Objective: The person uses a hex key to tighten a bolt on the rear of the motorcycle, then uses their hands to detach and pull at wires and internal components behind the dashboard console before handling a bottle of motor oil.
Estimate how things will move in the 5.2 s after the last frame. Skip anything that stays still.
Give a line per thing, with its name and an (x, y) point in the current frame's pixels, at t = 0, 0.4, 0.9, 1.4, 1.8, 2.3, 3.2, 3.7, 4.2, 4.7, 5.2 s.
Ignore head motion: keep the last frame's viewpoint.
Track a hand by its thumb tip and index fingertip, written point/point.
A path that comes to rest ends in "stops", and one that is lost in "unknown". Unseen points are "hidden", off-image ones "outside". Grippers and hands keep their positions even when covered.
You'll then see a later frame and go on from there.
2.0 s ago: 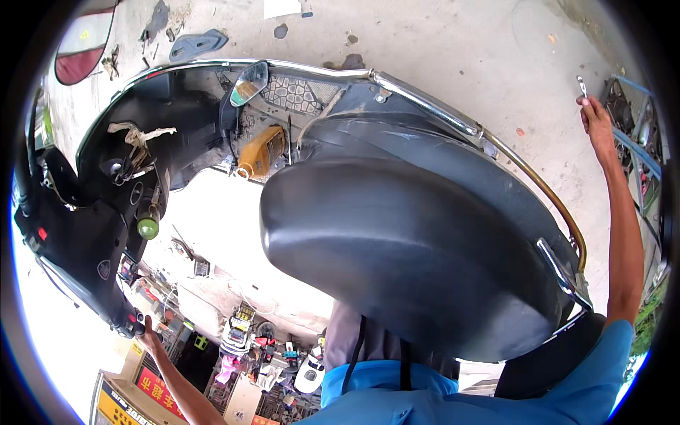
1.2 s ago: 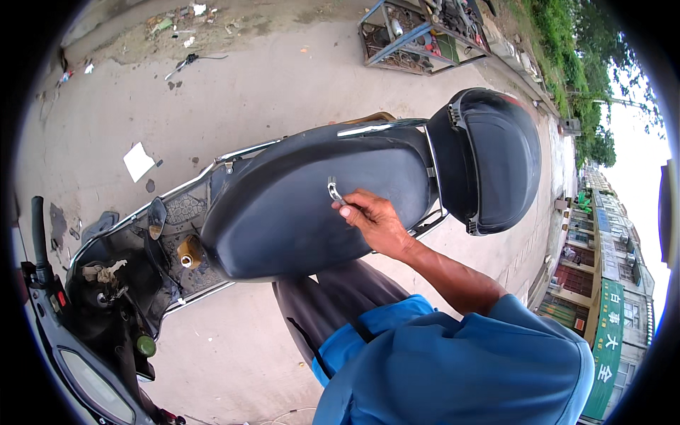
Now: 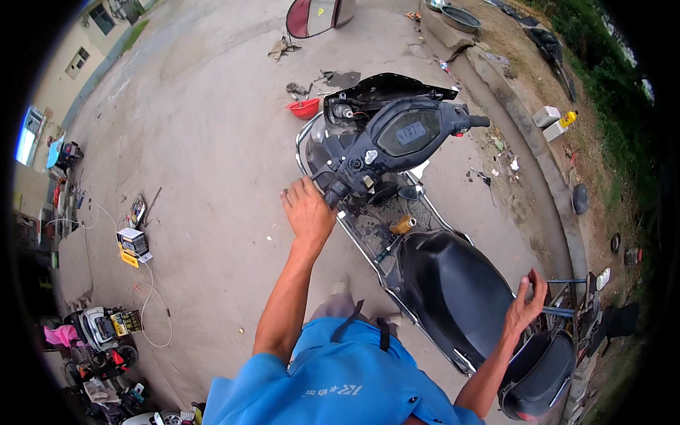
scooter handlebar with dashboard console: (408, 132) (404, 129) (407, 129) (409, 120) (403, 120) (402, 119) (414, 117) (414, 115) (411, 113) (407, 111) (406, 113)
black brake lever: (317, 174) (325, 176) (320, 165) (321, 160) (324, 161) (323, 161) (322, 170) (314, 167) stops
left hand: (325, 199)/(309, 184) (333, 209)/(318, 193) (323, 193)/(306, 160) (326, 197)/(305, 157) (329, 200)/(307, 159) (330, 200)/(306, 158) (319, 205)/(304, 172) (320, 202)/(300, 161) stops
right hand: (526, 281)/(534, 274) (356, 157)/(363, 137) (338, 152)/(364, 133) (349, 147)/(370, 135) (349, 139)/(376, 136) (346, 132)/(376, 130) (339, 128)/(367, 129) (339, 126)/(366, 127) (340, 120)/(367, 122) (344, 119)/(371, 117) (355, 121)/(378, 119)

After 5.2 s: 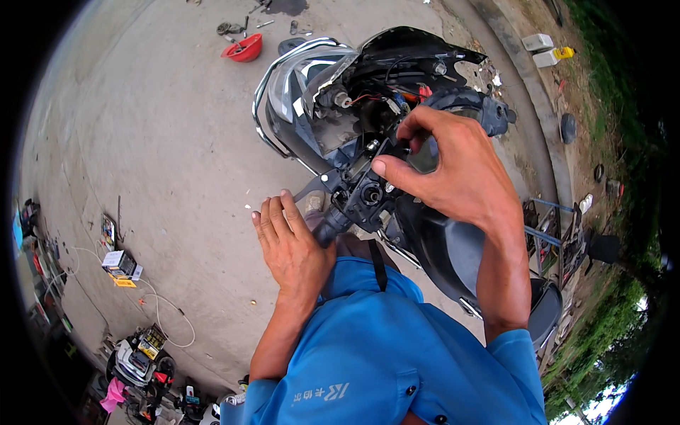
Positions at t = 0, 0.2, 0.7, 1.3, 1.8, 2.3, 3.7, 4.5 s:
scooter handlebar with dashboard console: (444, 119) (440, 119) (440, 123) (439, 124) (437, 123) (439, 123) (433, 139) (379, 110)
black brake lever: (307, 188) (308, 189) (312, 191) (316, 199) (320, 202) (321, 202) (290, 201) hidden
left hand: (323, 231)/(284, 189) (325, 230)/(286, 191) (328, 232)/(291, 193) (332, 237)/(297, 205) (333, 238)/(306, 211) (334, 238)/(307, 211) (307, 241)/(277, 203) (269, 259)/(230, 250)
right hand: (382, 166)/(409, 140) (380, 163)/(408, 138) (375, 167)/(404, 139) (377, 178)/(406, 149) (368, 177)/(397, 147) (360, 179)/(391, 148) (395, 231)/(410, 225) (358, 194)/(379, 194)

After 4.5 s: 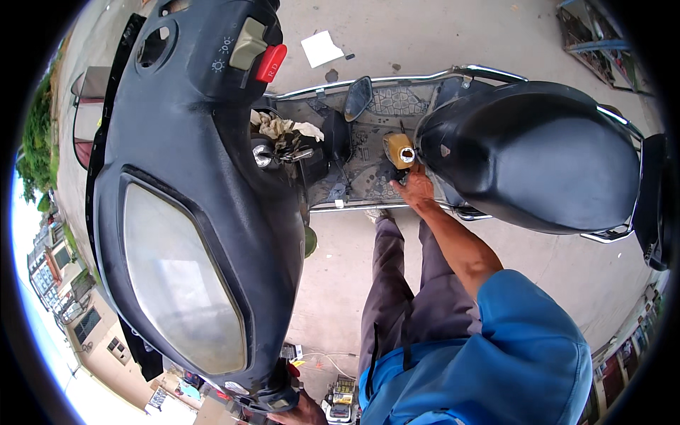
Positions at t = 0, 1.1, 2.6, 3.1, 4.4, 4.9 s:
golden oil bottle: (399, 150) (452, 260) (215, 335) (209, 345) outside (373, 423)
scooter handlebar with dashboard console: (186, 271) (220, 234) (212, 258) stops
black brake lever: hidden (256, 333) hidden hidden (245, 384) (245, 384)
left hand: (294, 379)/(269, 383) (316, 346)/(251, 350) (201, 345)/(201, 305) (192, 353)/(194, 314) (188, 392)/(182, 329) (321, 386)/(249, 355)
right hand: (391, 185)/(412, 162) (453, 281)/(479, 240) (215, 372)/(239, 343) (208, 383)/(235, 347) (238, 422)/(239, 421) (391, 410)/(424, 411)

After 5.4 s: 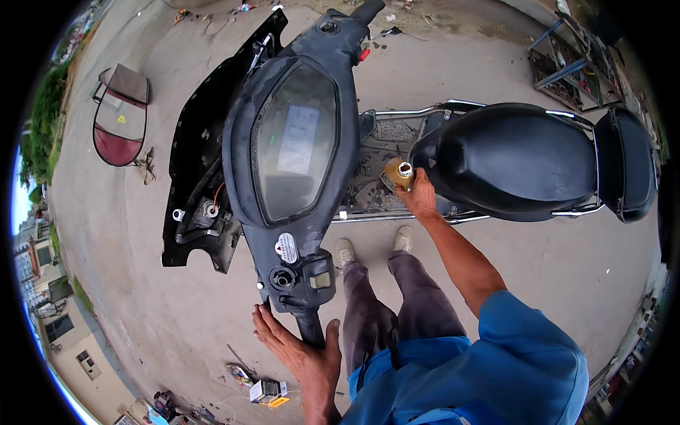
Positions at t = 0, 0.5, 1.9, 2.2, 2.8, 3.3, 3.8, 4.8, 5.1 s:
golden oil bottle: (398, 174) (395, 162) (382, 195) stops
scooter handlebar with dashboard console: (294, 143) (287, 146) (320, 117) (324, 109) (319, 117) (324, 109) (324, 106) (310, 109) (318, 102)
left hand: (332, 325)/(260, 307) (316, 341)/(258, 330) (334, 293)/(271, 288) (323, 290)/(270, 282) (317, 297)/(268, 292) (324, 296)/(276, 284) (330, 289)/(273, 285) (311, 288)/(255, 295) (320, 291)/(262, 295)
right hand: (397, 187)/(412, 173) (394, 174)/(407, 161) (312, 269)/(297, 274) (306, 261)/(287, 272) (310, 278)/(291, 282) (313, 270)/(304, 273) (313, 265)/(299, 274) (241, 219)/(236, 219) (247, 215)/(243, 216)

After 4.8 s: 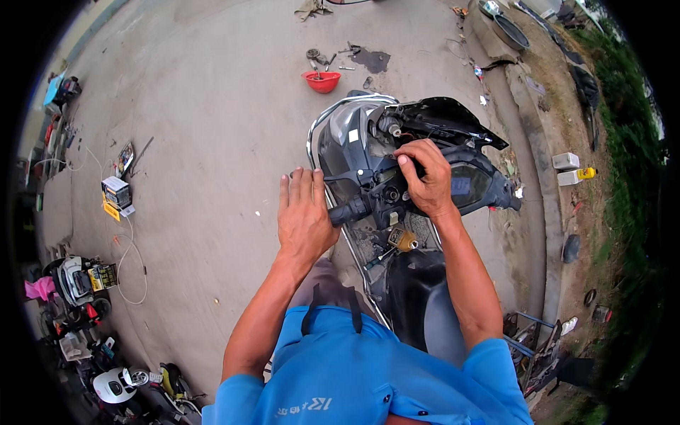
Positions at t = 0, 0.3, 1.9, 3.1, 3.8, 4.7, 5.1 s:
left hand: (333, 215)/(317, 170) (335, 223)/(320, 177) (338, 233)/(317, 177) (338, 233)/(316, 175) (333, 228)/(319, 177) (334, 231)/(324, 186) (337, 235)/(319, 175)
right hand: (402, 157)/(400, 153) (408, 163)/(408, 160) (410, 167)/(409, 165) unknown

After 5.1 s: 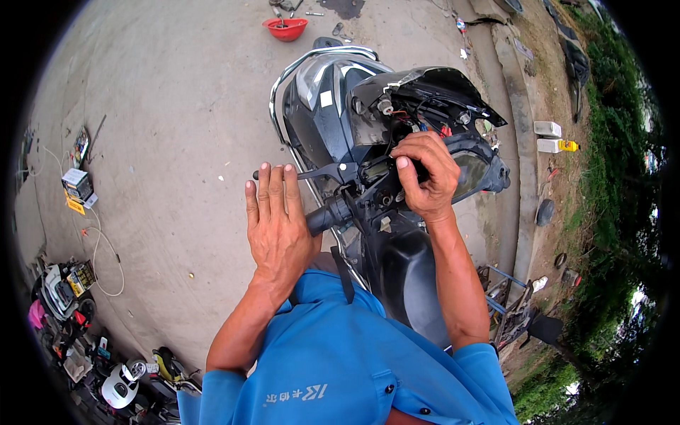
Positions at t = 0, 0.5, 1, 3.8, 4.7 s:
scooter handlebar with dashboard console: (465, 168) (465, 169) (465, 169) (464, 170) (406, 156)
black brake lever: (313, 174) (314, 176) (318, 187) (311, 173) (268, 166)
left hand: (314, 225)/(288, 164) (312, 223)/(290, 166) (305, 229)/(296, 189) (305, 221)/(287, 163) (275, 215)/(259, 161)

